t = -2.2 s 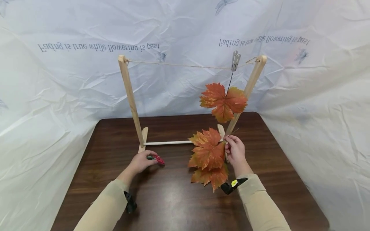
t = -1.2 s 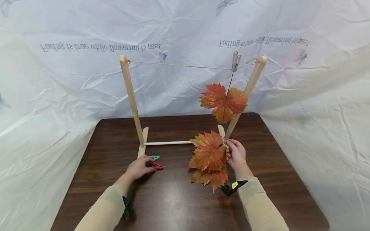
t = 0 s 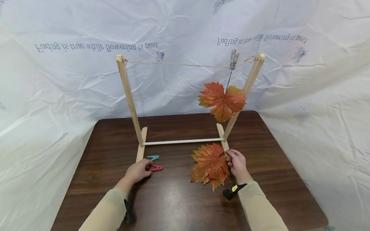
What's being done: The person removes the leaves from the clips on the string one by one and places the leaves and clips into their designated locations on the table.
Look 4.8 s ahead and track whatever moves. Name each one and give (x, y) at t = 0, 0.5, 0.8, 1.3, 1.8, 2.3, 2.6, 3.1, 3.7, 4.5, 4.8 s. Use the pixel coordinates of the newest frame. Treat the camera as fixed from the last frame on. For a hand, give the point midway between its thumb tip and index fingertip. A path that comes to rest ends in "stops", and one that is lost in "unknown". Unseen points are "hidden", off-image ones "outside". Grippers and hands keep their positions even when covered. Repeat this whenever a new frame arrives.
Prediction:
left hand: (152, 171) (154, 168) (154, 162) (158, 154) (164, 139) (167, 123) (170, 112) (177, 104) (187, 93) (198, 80) (199, 75)
right hand: (230, 151) (230, 151) (234, 153) (238, 148) (243, 133) (248, 117) (251, 110) (254, 100) (245, 92) (234, 81) (230, 81)

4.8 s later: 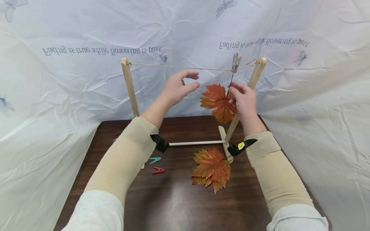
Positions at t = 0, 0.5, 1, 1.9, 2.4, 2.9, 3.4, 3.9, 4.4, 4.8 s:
orange maple leaf: (221, 103) (218, 107) (219, 108) (220, 109) (221, 110) (220, 110) (221, 112) (219, 114) (213, 119) (211, 125)
gray clothespin: (236, 64) (236, 64) (236, 64) (236, 64) (237, 63) (237, 67) (234, 58) (230, 55) (222, 61) (225, 76)
left hand: (201, 78) (207, 70) (221, 66) (238, 58) (244, 57) (244, 57) (238, 45) (231, 43) (221, 50) (223, 68)
right hand: (232, 84) (230, 85) (230, 85) (230, 86) (230, 87) (230, 88) (230, 91) (231, 93) (231, 101) (231, 111)

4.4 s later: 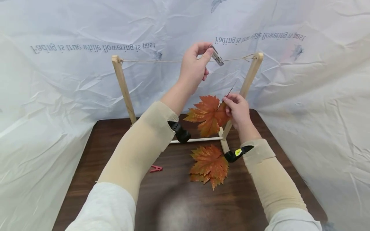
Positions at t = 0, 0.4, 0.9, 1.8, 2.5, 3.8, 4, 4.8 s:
orange maple leaf: (209, 116) (207, 122) (208, 128) (209, 138) (208, 143) (208, 146) stops
gray clothespin: (216, 56) (220, 73) (214, 89) (193, 115) (180, 131) (164, 149) (164, 152) (155, 152)
left hand: (215, 45) (218, 64) (213, 83) (192, 113) (179, 130) (161, 150) (161, 153) (151, 154)
right hand: (227, 97) (227, 108) (228, 114) (228, 126) (227, 131) (227, 135) stops

